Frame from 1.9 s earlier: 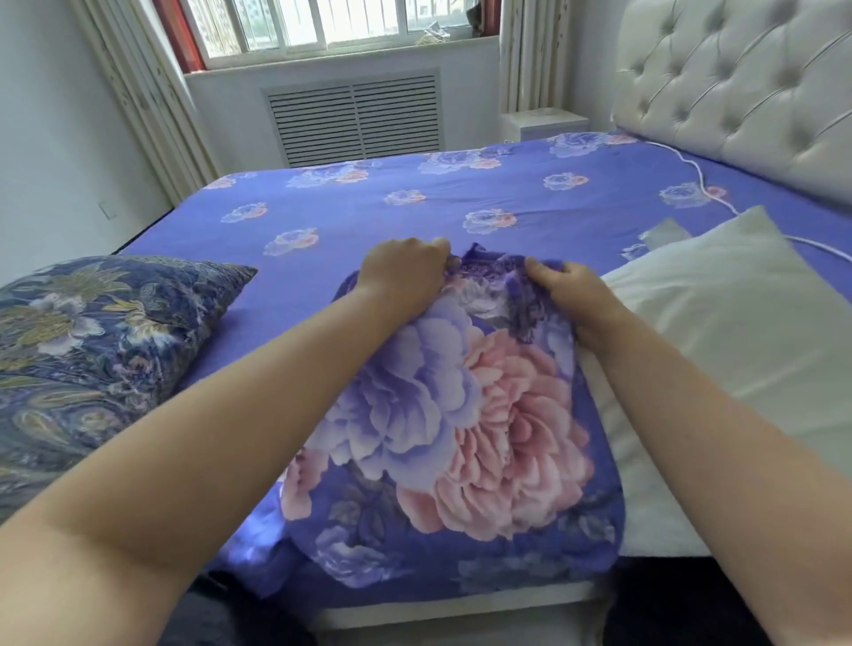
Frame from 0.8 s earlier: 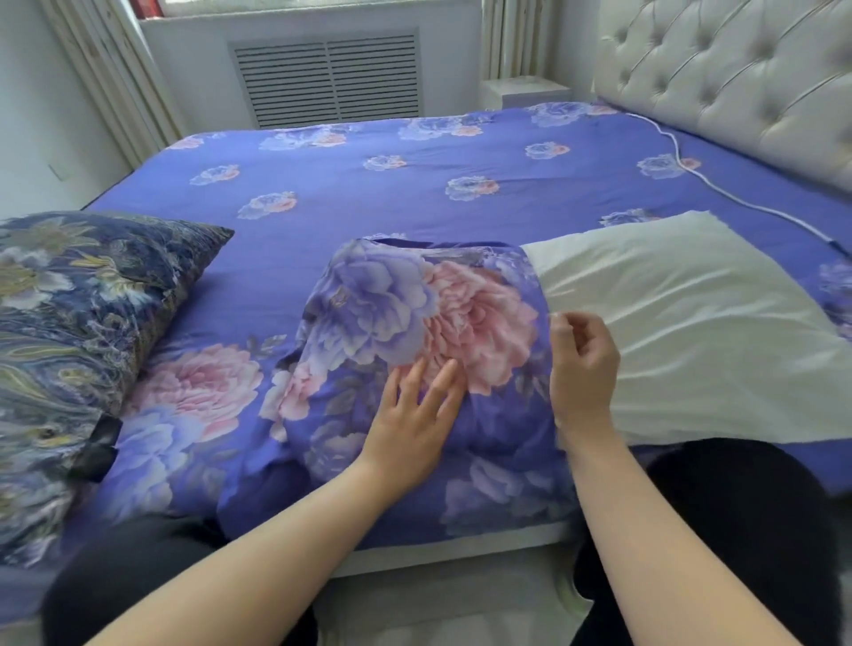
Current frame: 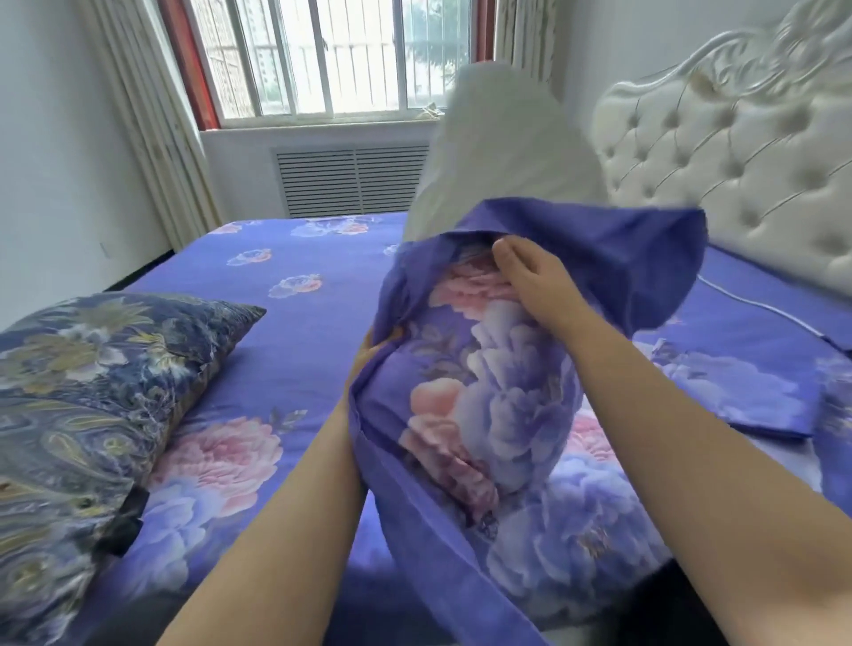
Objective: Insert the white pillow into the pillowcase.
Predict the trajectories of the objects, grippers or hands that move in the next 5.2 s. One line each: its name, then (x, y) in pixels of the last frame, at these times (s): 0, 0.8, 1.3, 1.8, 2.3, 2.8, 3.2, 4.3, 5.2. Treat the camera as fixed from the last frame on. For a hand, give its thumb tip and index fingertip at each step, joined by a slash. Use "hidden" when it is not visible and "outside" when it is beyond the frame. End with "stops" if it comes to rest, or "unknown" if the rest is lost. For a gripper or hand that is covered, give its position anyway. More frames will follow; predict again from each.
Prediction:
white pillow: (506, 160) (347, 290) (366, 297) stops
purple floral pillowcase: (493, 380) (403, 424) (424, 457) (426, 433) (419, 426) (417, 421) (418, 431) (422, 408) (420, 405)
left hand: (402, 367)/(412, 345) (304, 430)/(314, 444) (315, 518)/(296, 499) (331, 401)/(330, 422) (315, 443)/(310, 441) (301, 436)/(306, 450) (330, 469)/(323, 459) (365, 397)/(357, 431) (450, 425)/(426, 392)
right hand: (494, 248)/(487, 252) (490, 427)/(486, 420) (542, 487)/(551, 463) (508, 388)/(516, 389) (514, 416)/(531, 417) (525, 396)/(518, 407) (504, 441)/(509, 423) (480, 402)/(489, 406) (509, 432)/(496, 433)

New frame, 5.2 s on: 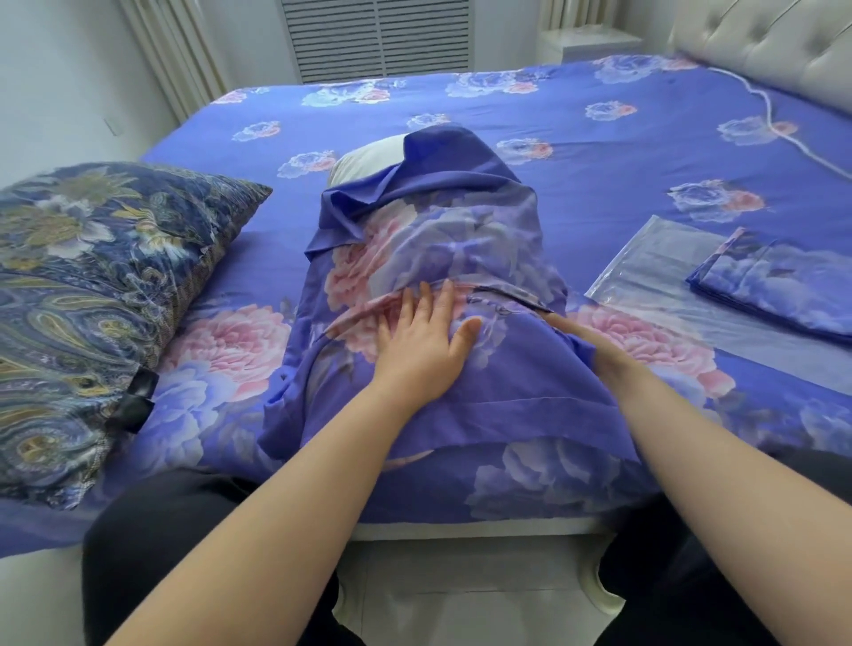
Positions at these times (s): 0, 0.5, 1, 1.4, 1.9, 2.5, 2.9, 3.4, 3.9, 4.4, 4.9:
white pillow: (370, 159) outside (371, 176) (358, 182) (365, 187) stops
purple floral pillowcase: (439, 293) (462, 172) (422, 329) (410, 338) (407, 334) (406, 343) (404, 337) (404, 334) (408, 331) (413, 325) (405, 324)
left hand: (473, 317)/(446, 279) (393, 147)/(479, 166) (300, 330)/(323, 341) (321, 353)/(339, 361) (401, 407)/(358, 407) (385, 422)/(375, 413) (368, 348)/(359, 356) (369, 348)/(364, 350) (409, 355)/(369, 361) (381, 337)/(375, 335) (381, 334)/(368, 360)
right hand: (542, 328)/(527, 328) (435, 158)/(468, 158) (310, 375)/(312, 340) (392, 401)/(380, 332) (426, 421)/(416, 374) (471, 364)/(481, 364) (445, 348)/(456, 334) (470, 317)/(462, 306) (485, 355)/(500, 343) (506, 291)/(506, 304) (519, 289)/(518, 286)

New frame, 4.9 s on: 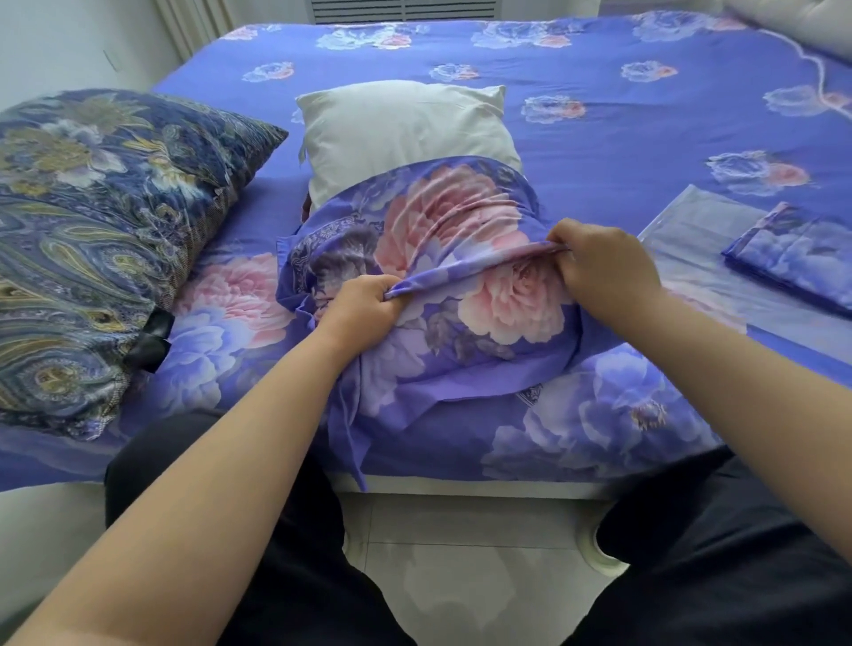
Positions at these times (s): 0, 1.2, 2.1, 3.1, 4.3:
white pillow: (403, 125) (403, 125) (397, 122) (461, 111) (347, 43)
purple floral pillowcase: (433, 280) (449, 283) (456, 279) (535, 285) (596, 165)
left hand: (407, 290)/(394, 315) (424, 273)/(391, 304) (437, 278)/(413, 305) (314, 133)/(308, 143) outside/(477, 21)
right hand: (557, 249)/(554, 247) (453, 353)/(432, 389) (459, 283)/(459, 292) (626, 289)/(612, 303) (703, 140)/(737, 89)

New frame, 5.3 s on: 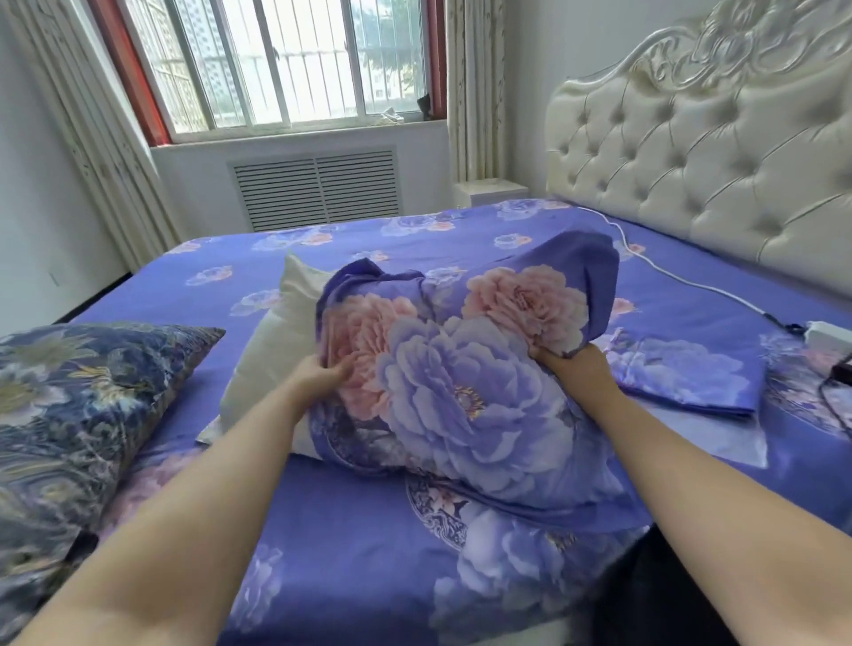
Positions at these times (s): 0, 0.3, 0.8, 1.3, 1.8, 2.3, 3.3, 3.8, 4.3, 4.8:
white pillow: (277, 346) (286, 340) (293, 349) (293, 358) (279, 349) (256, 391) (200, 363) (214, 420) (176, 483) (229, 471)
purple floral pillowcase: (466, 386) (467, 391) (473, 407) (471, 408) (459, 387) (471, 414) (457, 433) (466, 440) (431, 421) (433, 372)
left hand: (347, 360)/(342, 363) (325, 348)/(320, 365) (321, 386)/(315, 398) (325, 421)/(320, 422) (299, 380)/(304, 393) (345, 361)/(317, 345) (299, 288)/(294, 292) (316, 302)/(319, 327) (165, 311)/(175, 324) (212, 348)/(216, 357)
right hand: (528, 350)/(547, 360) (548, 356)/(563, 365) (552, 382)/(597, 406) (438, 456)/(469, 390) (503, 407)/(493, 397) (492, 461)/(504, 459) (378, 350)/(421, 329) (360, 314)/(407, 309) (340, 352)/(369, 294) (369, 273)/(371, 272)

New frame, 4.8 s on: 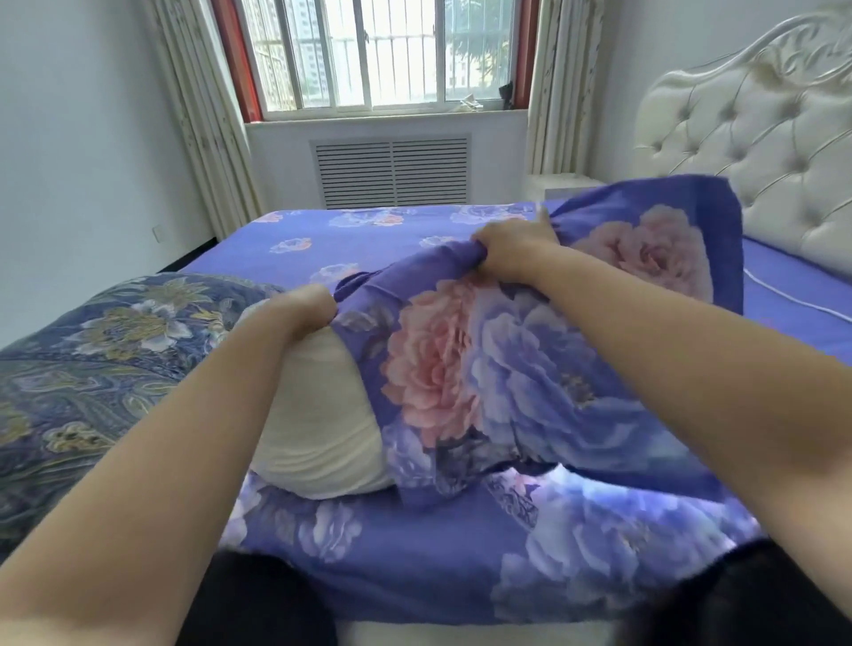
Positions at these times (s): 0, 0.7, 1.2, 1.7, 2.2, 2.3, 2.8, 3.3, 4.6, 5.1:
white pillow: (319, 420) (377, 416) (434, 422) (440, 451) (445, 462) (440, 464) (441, 486) (444, 483) (457, 453) (500, 400)
purple floral pillowcase: (526, 353) (391, 303) (389, 309) (394, 303) (387, 330) (397, 321) (417, 316) (414, 337) (416, 322) (517, 225)
left hand: (325, 304)/(325, 313) (281, 364)/(271, 389) (350, 402)/(331, 398) (374, 345)/(373, 346) (389, 394)/(377, 414) (376, 394)/(367, 411) (371, 408)/(358, 439) (352, 441)/(358, 433) (384, 406)/(352, 384) (431, 360)/(439, 367)
right hand: (474, 249)/(476, 249) (403, 367)/(437, 340) (486, 356)/(512, 345) (424, 360)/(434, 363) (490, 344)/(480, 332) (473, 357)/(463, 360) (492, 391)/(505, 401) (520, 400)/(517, 397) (481, 364)/(473, 376) (428, 288)/(437, 290)

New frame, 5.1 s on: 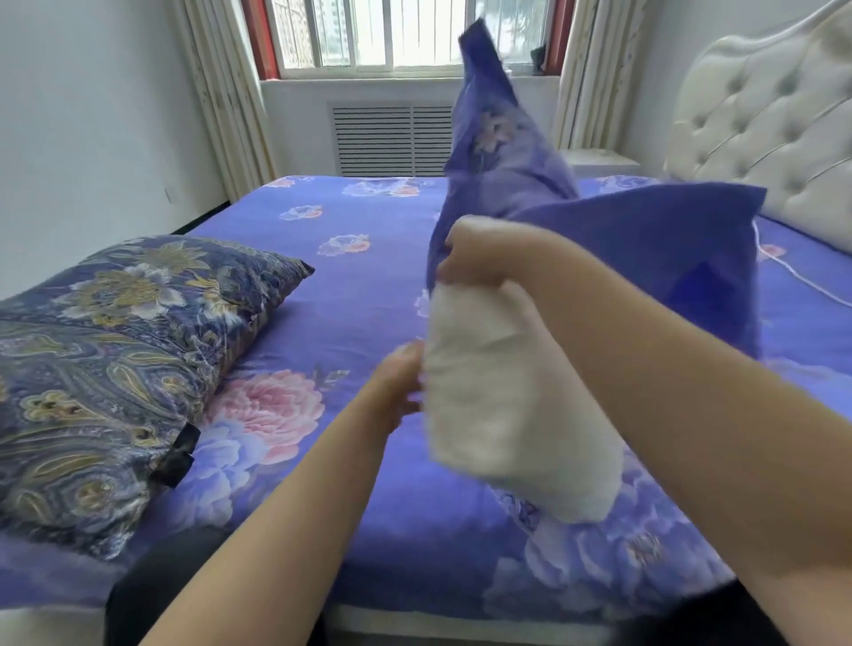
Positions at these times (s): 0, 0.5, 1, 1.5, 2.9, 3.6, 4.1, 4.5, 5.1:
white pillow: (513, 393) (449, 420) (441, 469) (447, 490) (475, 500) (458, 468) (394, 490) hidden hidden
purple floral pillowcase: (546, 200) (470, 296) (482, 308) (454, 319) (458, 321) (436, 329) (431, 364) (439, 391) (453, 385)
left hand: (439, 347)/(448, 354) (420, 388)/(385, 345) (435, 358)/(435, 327) (410, 414)/(403, 417) (403, 453)/(397, 432) (401, 401)/(400, 366) (291, 452)/(284, 437) (295, 473)/(291, 435) (470, 505)/(458, 445)
right hand: (440, 267)/(449, 271) (472, 346)/(469, 290) (393, 408)/(411, 392) (483, 408)/(481, 410) (518, 395)/(545, 373) (522, 392)/(514, 368) (476, 460)/(462, 452) (483, 458)/(489, 475) (594, 410)/(604, 419)

